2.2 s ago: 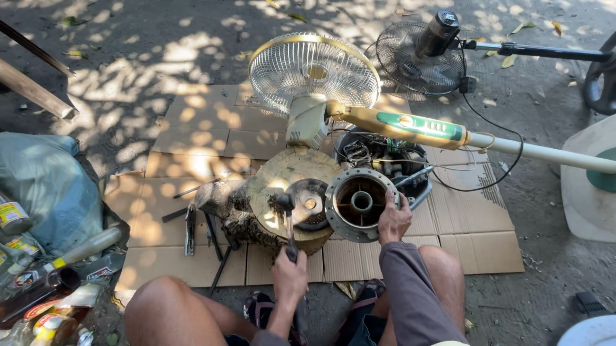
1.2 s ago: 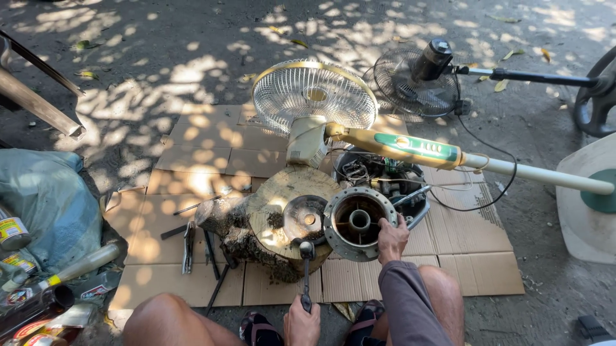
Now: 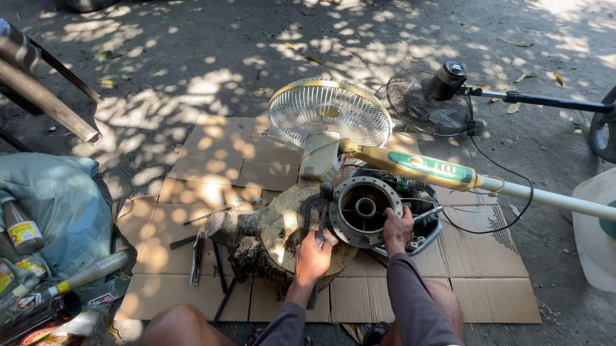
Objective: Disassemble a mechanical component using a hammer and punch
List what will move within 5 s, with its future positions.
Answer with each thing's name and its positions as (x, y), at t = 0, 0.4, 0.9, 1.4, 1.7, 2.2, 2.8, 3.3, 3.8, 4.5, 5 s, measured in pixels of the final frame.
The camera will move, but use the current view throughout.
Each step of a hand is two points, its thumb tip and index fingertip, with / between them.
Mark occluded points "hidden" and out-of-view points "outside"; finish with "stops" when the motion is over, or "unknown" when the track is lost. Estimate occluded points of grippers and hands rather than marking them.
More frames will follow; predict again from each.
ball-peen hammer with black grip: (320, 235) (255, 181) (311, 250) (310, 251) (307, 251) (313, 236) (284, 220) (295, 246) (122, 240) (292, 228) (301, 239)
round metal wheel hub: (365, 210) (365, 213) (368, 213) (372, 221) (366, 222) (366, 221) (356, 209) (343, 211) (347, 214) (352, 204) (349, 209)
left hand: (327, 239)/(323, 243) (277, 191)/(287, 186) (319, 266)/(313, 267) (315, 264)/(309, 261) (315, 255)/(314, 260) (323, 244)/(323, 243) (298, 225)/(296, 224) (304, 250)/(301, 256) (196, 204)/(171, 191) (306, 236)/(305, 239) (309, 245)/(304, 252)
right hand: (387, 212)/(394, 206) (387, 215)/(392, 209) (396, 224)/(394, 220) (396, 208)/(399, 212) (391, 212)/(395, 208) (391, 213)/(394, 215) (385, 198)/(391, 203) (367, 201)/(377, 199) (370, 201)/(377, 201) (375, 195)/(385, 196) (365, 198)/(377, 191)

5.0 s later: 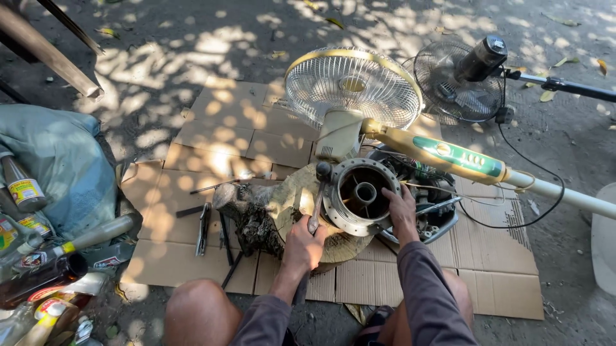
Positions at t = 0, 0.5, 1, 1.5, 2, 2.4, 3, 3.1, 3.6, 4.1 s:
ball-peen hammer with black grip: (314, 223) (148, 202) (298, 223) (311, 207) (308, 233) (294, 218) (314, 217) (301, 199) (306, 222) (314, 225)
left hand: (322, 230)/(316, 237) (222, 189)/(216, 161) (311, 227)/(306, 228) (327, 216)/(323, 217) (314, 234)/(312, 238) (301, 221)/(302, 225) (325, 223)/(322, 225) (307, 207)/(313, 207) (319, 229)/(313, 231) (322, 231)/(320, 233)
right hand: (380, 186)/(392, 180) (389, 204)/(389, 193) (391, 204)/(394, 192) (384, 204)/(391, 193) (386, 202)/(401, 191) (394, 183)/(400, 185) (390, 190)/(395, 194) (388, 191)/(395, 195) (387, 185)/(398, 189) (388, 192)/(390, 196)

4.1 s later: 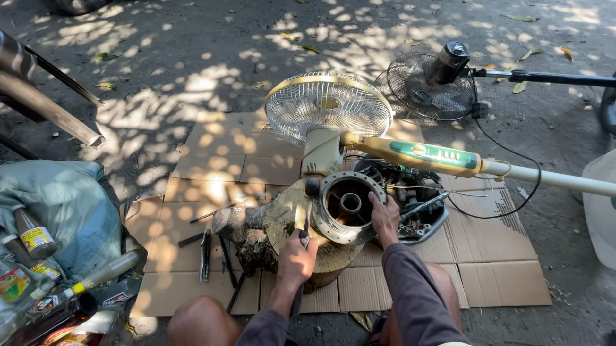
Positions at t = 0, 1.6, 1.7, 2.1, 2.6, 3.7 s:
ball-peen hammer with black grip: (304, 236) (295, 236) (299, 232) (279, 222) (297, 230) (160, 223)
left hand: (313, 241)/(311, 243) (308, 242)/(306, 243) (313, 242)/(310, 238) (285, 234)/(294, 226) (302, 228)/(297, 217) (277, 213)/(229, 191)

